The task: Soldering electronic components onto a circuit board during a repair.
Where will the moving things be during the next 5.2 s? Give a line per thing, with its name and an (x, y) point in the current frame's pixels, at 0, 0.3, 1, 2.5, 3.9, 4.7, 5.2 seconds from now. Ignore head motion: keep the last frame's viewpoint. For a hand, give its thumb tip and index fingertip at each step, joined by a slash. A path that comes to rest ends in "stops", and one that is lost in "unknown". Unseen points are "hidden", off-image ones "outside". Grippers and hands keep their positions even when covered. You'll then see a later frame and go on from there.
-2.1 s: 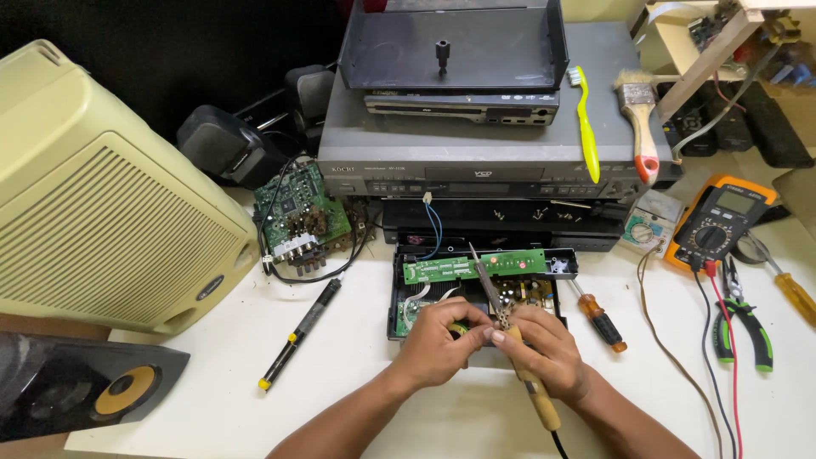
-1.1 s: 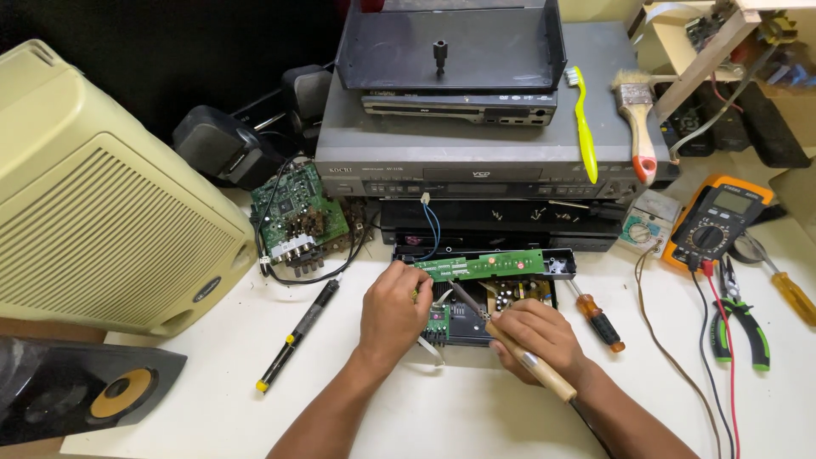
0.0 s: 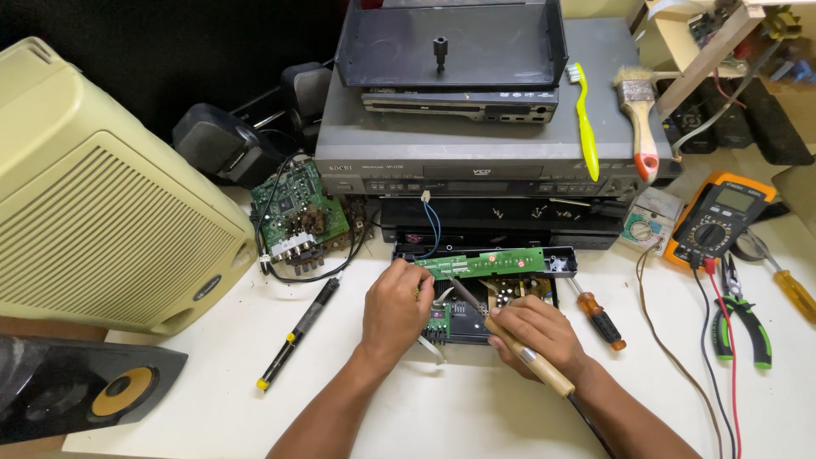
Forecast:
small yellow-green solder wire spool: hidden hidden hidden (418, 294) (421, 297) (442, 317) (457, 331)
left hand: (428, 277)/(428, 279) (431, 278)/(429, 278) (432, 276)/(432, 277) (429, 281)/(429, 285) (430, 278)/(430, 281) (434, 277)/(432, 283) (491, 330)/(490, 329)
right hand: (492, 337)/(494, 314) (492, 337)/(494, 314) (496, 339)/(499, 318) (503, 340)/(504, 316) (493, 337)/(497, 314) (497, 339)/(499, 318) (497, 351)/(492, 340)

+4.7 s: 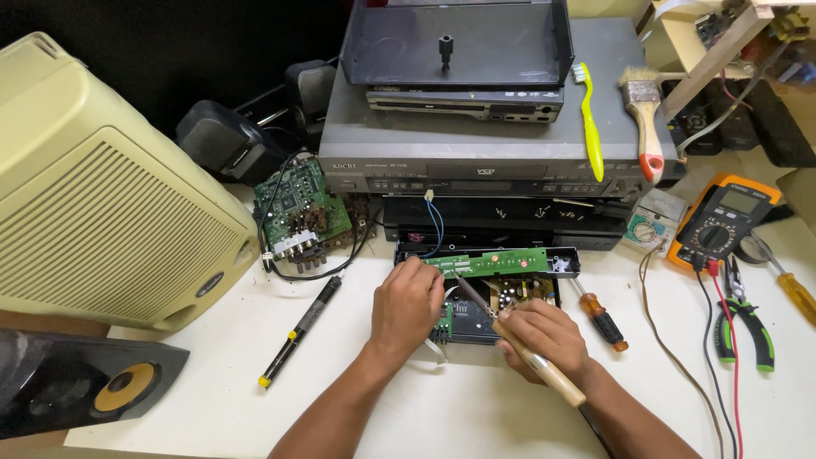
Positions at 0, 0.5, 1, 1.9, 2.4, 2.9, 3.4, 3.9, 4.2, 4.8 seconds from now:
small yellow-green solder wire spool: (445, 316) (460, 331) (461, 331) (420, 295) hidden hidden hidden hidden hidden (459, 329)
left hand: (437, 276)/(435, 282) (494, 330)/(493, 329) (497, 324)/(491, 333) (432, 278)/(431, 284) (433, 276)/(434, 281) (433, 276)/(432, 282) (434, 276)/(434, 281) (440, 276)/(438, 281) (452, 286)/(450, 287) (498, 333)/(492, 333)
right hand: (500, 340)/(502, 318) (500, 351)/(496, 340) (501, 338)/(500, 327) (500, 339)/(501, 316) (496, 336)/(498, 313) (496, 337)/(498, 312) (496, 337)/(498, 312) (496, 336)/(498, 311) (504, 335)/(507, 314) (504, 350)/(499, 337)

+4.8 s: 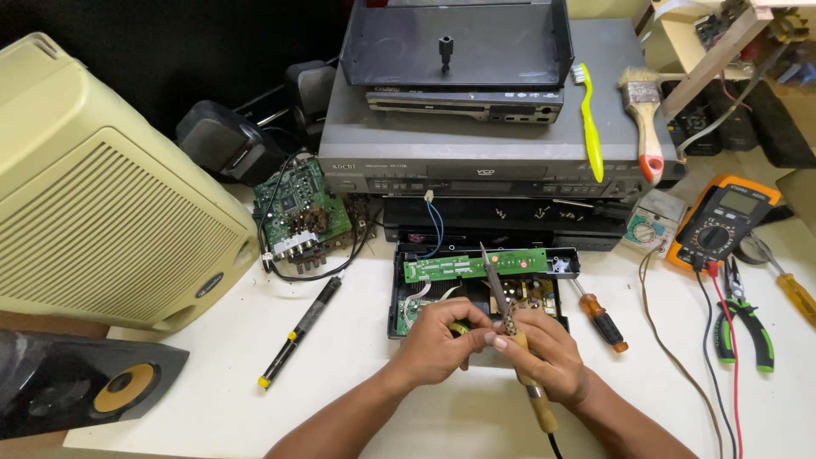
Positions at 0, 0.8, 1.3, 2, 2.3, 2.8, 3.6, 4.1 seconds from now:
small yellow-green solder wire spool: (459, 329) (450, 321) (428, 302) hidden hidden hidden hidden hidden
left hand: (499, 333)/(493, 333) (482, 317)/(480, 322) (448, 289)/(448, 295) (435, 281)/(435, 285) (433, 277)/(434, 282) (435, 276)/(435, 282) (437, 276)/(435, 283) (442, 276)/(440, 282)
right hand: (504, 351)/(499, 337) (511, 336)/(506, 322) (507, 341)/(508, 318) (501, 338)/(508, 321) (498, 338)/(504, 317) stops

